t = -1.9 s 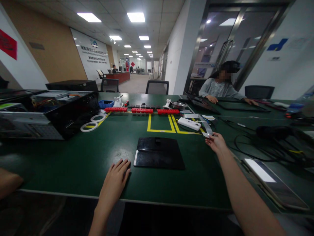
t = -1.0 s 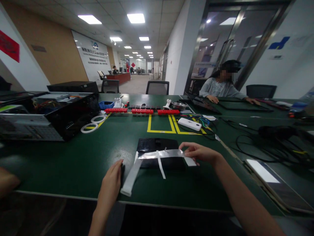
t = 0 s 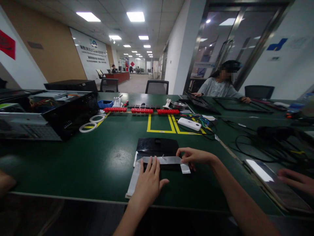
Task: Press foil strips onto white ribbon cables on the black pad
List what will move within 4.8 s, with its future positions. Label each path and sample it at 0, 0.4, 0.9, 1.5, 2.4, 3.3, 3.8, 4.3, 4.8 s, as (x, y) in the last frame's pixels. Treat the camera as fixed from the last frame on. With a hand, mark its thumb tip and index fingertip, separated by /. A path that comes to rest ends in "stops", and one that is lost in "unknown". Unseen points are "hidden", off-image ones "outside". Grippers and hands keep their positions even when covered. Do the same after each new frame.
white ribbon cable with silver foil: (159, 160) (159, 160) (157, 160) (157, 160) (167, 117) (212, 124) (199, 109) (159, 157) (158, 160)
left hand: (168, 179)/(160, 160) (166, 180)/(161, 160) (153, 169)/(153, 156) (130, 173)/(133, 166) (130, 173)/(133, 166) (130, 173)/(133, 166) (130, 173)/(133, 165) (123, 171)/(128, 163) (123, 168)/(129, 157)
right hand: (181, 163)/(178, 158) (181, 163)/(178, 158) (181, 163)/(178, 158) (181, 163)/(178, 158) (190, 135)/(190, 130) (213, 135)/(218, 132) (208, 129)/(212, 122) (186, 158)/(181, 153) (183, 163)/(179, 158)

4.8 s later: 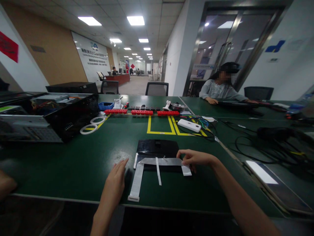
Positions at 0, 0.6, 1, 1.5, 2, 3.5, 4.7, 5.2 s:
white ribbon cable with silver foil: (158, 161) (160, 162) (160, 162) (158, 162) (157, 162) (203, 123) (187, 116) (159, 154)
left hand: (124, 169)/(129, 159) (165, 177)/(160, 160) (165, 177)/(161, 160) (153, 167)/(155, 156) (129, 175)/(133, 168) (127, 174)/(133, 167) (126, 175)/(133, 167) (123, 173)/(128, 166)
right hand: (182, 165)/(178, 159) (182, 165)/(179, 160) (182, 165)/(178, 160) (182, 165)/(179, 160) (182, 165)/(179, 160) (205, 135)/(211, 134) (200, 132)/(201, 127) (186, 160)/(183, 155)

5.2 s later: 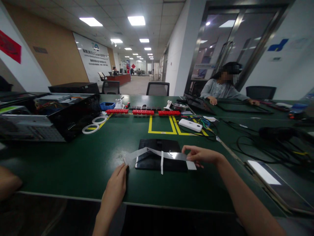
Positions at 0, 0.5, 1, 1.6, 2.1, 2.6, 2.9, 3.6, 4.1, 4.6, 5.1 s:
white ribbon cable with silver foil: (160, 153) (160, 159) (159, 161) (161, 161) (160, 161) (159, 161) (159, 161) (201, 110) (213, 124) (218, 123) (207, 115)
left hand: (125, 172)/(129, 165) (126, 183)/(134, 183) (140, 195)/(138, 190) (166, 182)/(162, 163) (167, 182)/(162, 162) (145, 169)/(145, 157) (128, 170)/(130, 164) stops
right hand: (187, 159)/(184, 155) (185, 163)/(182, 158) (184, 164)/(181, 159) (183, 165)/(181, 160) (183, 165)/(181, 160) (183, 165)/(181, 160) (183, 165)/(181, 160) (206, 128)/(210, 126) (213, 137)/(219, 135) (218, 134)/(224, 132) (206, 129)/(213, 123)

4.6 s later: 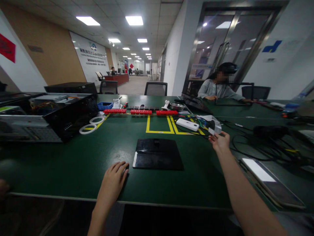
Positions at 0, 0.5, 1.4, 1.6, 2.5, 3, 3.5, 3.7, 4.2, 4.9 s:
white ribbon cable with silver foil: (214, 123) (203, 114) (157, 161) (157, 161) (159, 161) (158, 161) (157, 161) (157, 160) (157, 160) (205, 106)
left hand: (127, 170)/(129, 164) (127, 170)/(129, 163) (125, 169)/(129, 164) (126, 167)/(129, 161) (167, 181)/(161, 161) (166, 179)/(161, 161) (146, 166)/(145, 154) (125, 167)/(126, 158) (123, 172)/(124, 165) (123, 172)/(124, 165)
right hand: (214, 133)/(220, 131) (202, 128)/(209, 122) (181, 166)/(178, 159) (182, 165)/(179, 159) (181, 164)/(179, 159) (181, 165)/(179, 159) (181, 165)/(179, 159) (181, 165)/(179, 159) (180, 162)/(178, 157) (206, 127)/(213, 125)

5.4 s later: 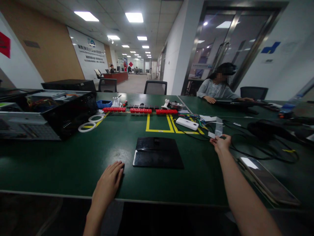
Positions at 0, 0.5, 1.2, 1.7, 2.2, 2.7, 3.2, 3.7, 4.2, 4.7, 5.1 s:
white ribbon cable with silver foil: (217, 123) (216, 117) (160, 144) (157, 155) (157, 156) (159, 157) (158, 157) (158, 158) (157, 157) (157, 157) (190, 103)
left hand: (123, 170)/(124, 163) (123, 170)/(124, 163) (116, 170)/(120, 160) (123, 175)/(126, 163) (140, 187)/(145, 176) (159, 170)/(158, 156) (163, 174)/(159, 158) (161, 175)/(160, 159) (142, 164)/(143, 152) (122, 170)/(124, 163) (122, 170)/(124, 164)
right hand: (215, 137)/(222, 135) (215, 129)/(218, 125) (184, 149)/(182, 145) (180, 158)/(178, 154) (179, 159)/(178, 155) (179, 160)/(178, 155) (179, 159)/(178, 155) (180, 160)/(178, 156) (180, 160)/(178, 156) (179, 156)/(177, 153) (200, 127)/(203, 124)

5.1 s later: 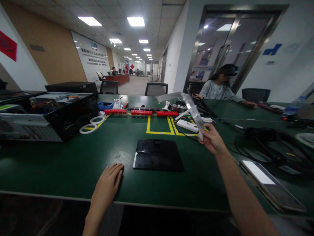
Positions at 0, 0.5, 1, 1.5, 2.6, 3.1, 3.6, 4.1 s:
white ribbon cable with silver foil: (190, 106) (213, 124) (214, 123) (195, 110) (157, 160) stops
left hand: (122, 173)/(124, 166) (122, 173)/(124, 166) (122, 172)/(124, 166) (122, 172)/(124, 166) (151, 177)/(153, 164) (163, 181)/(161, 162) stops
right hand: (200, 130)/(203, 127) (212, 135)/(218, 136) (211, 133)/(216, 133) (200, 128)/(205, 124) (180, 162)/(177, 157) stops

